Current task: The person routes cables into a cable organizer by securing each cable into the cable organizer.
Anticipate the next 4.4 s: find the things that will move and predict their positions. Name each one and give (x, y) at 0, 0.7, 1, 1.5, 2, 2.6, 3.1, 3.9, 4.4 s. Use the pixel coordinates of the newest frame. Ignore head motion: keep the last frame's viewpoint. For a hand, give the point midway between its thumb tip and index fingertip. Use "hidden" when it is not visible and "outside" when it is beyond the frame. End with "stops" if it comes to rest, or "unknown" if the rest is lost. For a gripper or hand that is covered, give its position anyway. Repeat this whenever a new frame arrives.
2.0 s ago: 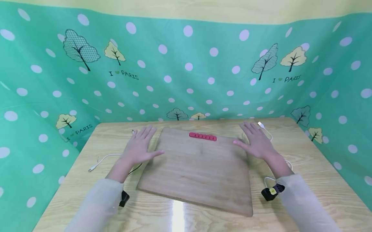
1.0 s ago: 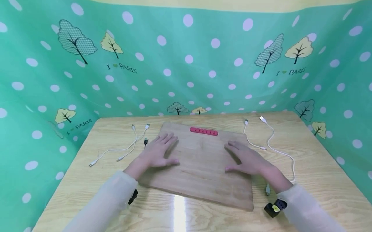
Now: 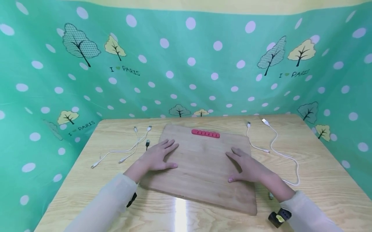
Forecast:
wooden board with red cable organizer: (201, 167) (203, 165) (203, 164) (202, 162) (202, 160) stops

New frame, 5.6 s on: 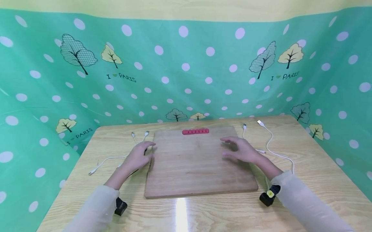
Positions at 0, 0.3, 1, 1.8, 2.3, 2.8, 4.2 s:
short black USB cable: (134, 172) (134, 172) (140, 167) (142, 167) (144, 167) (142, 167) (148, 166)
left hand: (151, 148) (146, 149) (142, 152) (143, 153) (143, 152) (141, 151) (144, 143)
right hand: (221, 147) (216, 147) (207, 149) (196, 150) (187, 150) (178, 151) (153, 160)

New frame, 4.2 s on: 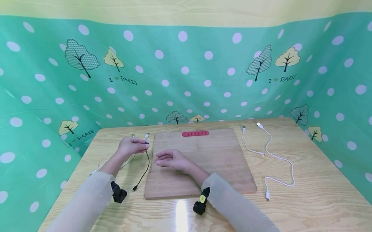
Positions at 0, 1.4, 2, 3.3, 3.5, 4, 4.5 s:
short black USB cable: (148, 166) (159, 151) (163, 145) (179, 142) (182, 142) (187, 144) (189, 144)
left hand: (145, 145) (152, 128) (159, 123) (175, 121) (178, 121) (182, 123) (185, 125)
right hand: (153, 161) (149, 165) (158, 159) (177, 156) (180, 156) (186, 156) (188, 157)

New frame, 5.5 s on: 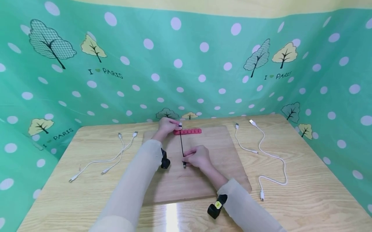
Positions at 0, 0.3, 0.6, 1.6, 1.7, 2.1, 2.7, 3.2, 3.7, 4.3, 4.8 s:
medium-length white USB cable: (108, 161) (108, 161) (108, 161) (108, 161) (108, 161) (108, 161) (108, 161) (108, 161) (108, 161) (123, 164) (126, 163)
left hand: (178, 126) (178, 126) (179, 126) (177, 127) (177, 127) (170, 128) (154, 128) (136, 129) (128, 134) (128, 138) (131, 138)
right hand: (181, 159) (181, 158) (181, 159) (181, 159) (182, 156) (184, 150) (179, 147) (174, 147) (169, 149) (165, 150) (164, 150)

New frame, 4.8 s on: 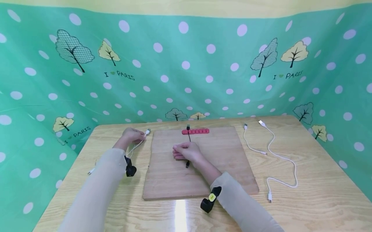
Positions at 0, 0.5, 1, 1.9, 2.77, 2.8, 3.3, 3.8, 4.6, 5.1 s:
medium-length white USB cable: (131, 151) (130, 153) (123, 156) (132, 169) (163, 167) (164, 167) (166, 163) (169, 158) (183, 152) (188, 151)
left hand: (141, 137) (139, 136) (131, 133) (134, 130) (161, 125) (161, 125) (163, 120) (167, 114) (178, 118) (185, 117)
right hand: (171, 148) (169, 149) (168, 149) (164, 152) (153, 159) (152, 159) (150, 160) (158, 161) (181, 166) (190, 167)

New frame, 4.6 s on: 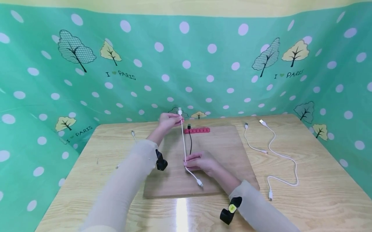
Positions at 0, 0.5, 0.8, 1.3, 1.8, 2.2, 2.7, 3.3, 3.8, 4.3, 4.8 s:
medium-length white USB cable: (185, 151) (193, 151) (195, 153) (195, 154) (197, 153) (197, 154) (198, 155) (196, 156) (196, 157) (195, 159) (194, 160)
left hand: (179, 117) (186, 117) (188, 121) (190, 123) (189, 121) (190, 121) (190, 122) (191, 124) (192, 124) (190, 125) (186, 124)
right hand: (182, 165) (191, 166) (193, 167) (193, 167) (195, 165) (195, 165) (195, 165) (194, 167) (194, 168) (192, 171) (194, 166)

